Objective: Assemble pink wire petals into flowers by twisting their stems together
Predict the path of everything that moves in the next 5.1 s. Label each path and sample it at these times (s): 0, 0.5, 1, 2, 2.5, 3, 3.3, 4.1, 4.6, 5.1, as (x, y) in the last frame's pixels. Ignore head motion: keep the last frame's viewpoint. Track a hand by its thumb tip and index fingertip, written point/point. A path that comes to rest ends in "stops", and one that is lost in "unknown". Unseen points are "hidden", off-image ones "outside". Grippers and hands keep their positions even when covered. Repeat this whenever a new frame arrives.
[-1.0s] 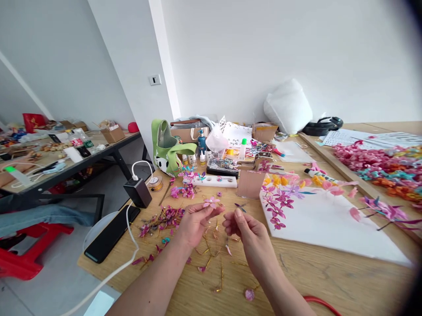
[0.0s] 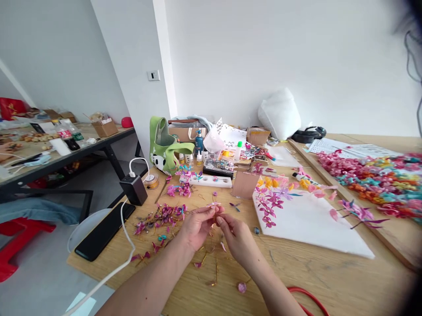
red-handled scissors: (305, 300) (288, 298) (269, 295) (224, 243) (224, 243) (227, 244) (228, 243) (231, 248) stops
left hand: (219, 211)/(218, 208) (218, 212)/(218, 209) (216, 210)/(217, 208) (211, 207)/(212, 204) (213, 208)/(214, 206) (215, 210)/(216, 208) (216, 211)/(216, 210) stops

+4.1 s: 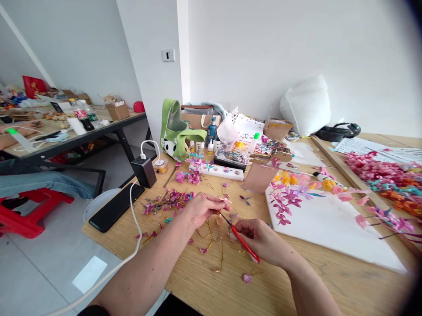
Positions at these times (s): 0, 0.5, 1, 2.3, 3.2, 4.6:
pink wire-petal flower: (225, 204) (225, 204) (225, 202) (224, 195) (221, 193) (233, 205)
red-handled scissors: (241, 240) (241, 240) (241, 239) outside hidden hidden
left hand: (229, 207)/(229, 205) (229, 207)/(229, 206) (228, 205)/(228, 203) (224, 200)/(224, 196) (225, 195)/(229, 199) (236, 205)/(245, 215)
right hand: (227, 237)/(237, 245) (229, 233)/(237, 245) (230, 235)/(238, 246) outside (220, 201)/(220, 213) (241, 198)/(239, 206)

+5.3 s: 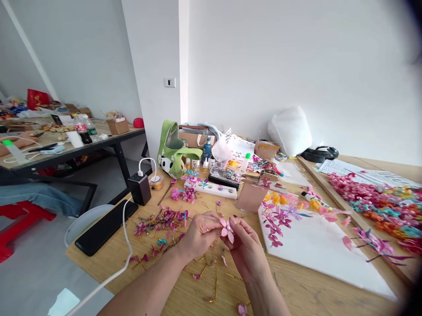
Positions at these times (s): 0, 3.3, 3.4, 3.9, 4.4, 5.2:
pink wire-petal flower: (227, 229) (228, 230) (227, 230) (228, 230) (228, 231) (218, 215)
thin gold wire: hidden hidden hidden hidden (353, 290) (270, 259)
left hand: (228, 229)/(238, 237) (228, 238)/(228, 242) (227, 238)/(227, 242) (226, 234)/(227, 243) (228, 236)/(230, 243) (220, 222)/(219, 224)

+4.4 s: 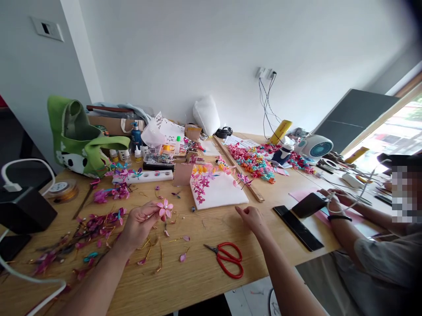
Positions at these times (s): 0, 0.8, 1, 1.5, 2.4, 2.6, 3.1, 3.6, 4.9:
pink wire-petal flower: (165, 209) (152, 200) (154, 201) (157, 205) (156, 203) (157, 203) (153, 201) (152, 201) (156, 203)
thin gold wire: (236, 207) (194, 214) (171, 211) (162, 221) (164, 204) (162, 201) (157, 202) (161, 212) (161, 201)
left hand: (165, 213)/(168, 218) (155, 205)/(155, 207) (156, 205)/(158, 205) (160, 207)/(162, 208) (159, 204)/(160, 203) (158, 204)/(160, 203) (153, 201)/(154, 199) (153, 202)/(155, 200) (159, 204)/(161, 204)
right hand: (238, 210)/(243, 218) (192, 206)/(197, 211) (170, 206)/(175, 212) (165, 226)/(165, 227) (163, 206)/(169, 211) (163, 204)/(167, 209) (156, 202)/(160, 206) (159, 211)/(164, 216) (162, 199)/(166, 204)

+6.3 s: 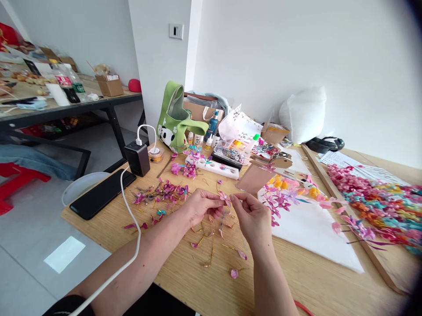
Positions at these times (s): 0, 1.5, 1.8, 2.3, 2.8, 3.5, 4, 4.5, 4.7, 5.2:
pink wire-petal flower: (224, 199) (215, 200) (219, 208) (235, 220) (223, 191) (216, 195) (231, 220) (217, 184) (213, 183) (213, 188)
thin gold wire: (229, 197) (222, 203) (223, 204) (234, 204) (233, 199) (214, 204) (233, 204) (222, 192) (218, 195) (213, 199)
left hand: (230, 202)/(229, 205) (218, 199)/(218, 209) (218, 206)/(219, 216) (233, 220)/(233, 233) (224, 194)/(220, 205) (215, 195)/(211, 206) (227, 217)/(228, 229) (219, 186)/(214, 197) (217, 184)/(213, 195) (215, 190)/(212, 201)
right hand: (232, 196)/(231, 202) (227, 202)/(227, 209) (227, 202)/(225, 209) (235, 196)/(235, 206) (239, 196)/(236, 205) (219, 204)/(218, 213) (237, 196)/(237, 206) (230, 197)/(221, 198) (224, 200)/(216, 203) (222, 206)/(214, 208)

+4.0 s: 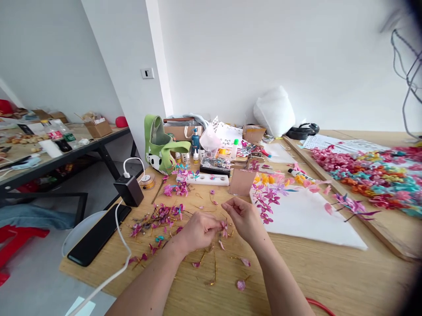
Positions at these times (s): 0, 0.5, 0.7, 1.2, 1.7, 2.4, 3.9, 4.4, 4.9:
pink wire-petal flower: (224, 228) (202, 197) (199, 197) (202, 201) (223, 224) (221, 222) (207, 202) (214, 208) (216, 211)
thin gold wire: (222, 212) (209, 203) (205, 207) (203, 212) (224, 208) (223, 208) (226, 200) (224, 200) hidden
left hand: (220, 227)/(223, 239) (204, 199)/(203, 210) (202, 197)/(201, 208) (204, 202)/(204, 214) (218, 224)/(224, 234) (220, 222)/(225, 231) (209, 203)/(210, 215) (214, 211)/(220, 210) (216, 212)/(222, 217)
right hand: (223, 203)/(227, 213) (216, 206)/(210, 209) (211, 210)/(206, 215) (211, 217)/(206, 221) (226, 202)/(223, 208) (225, 201)/(224, 208) (236, 192)/(237, 202) (229, 195)/(227, 202) (220, 201)/(221, 211)

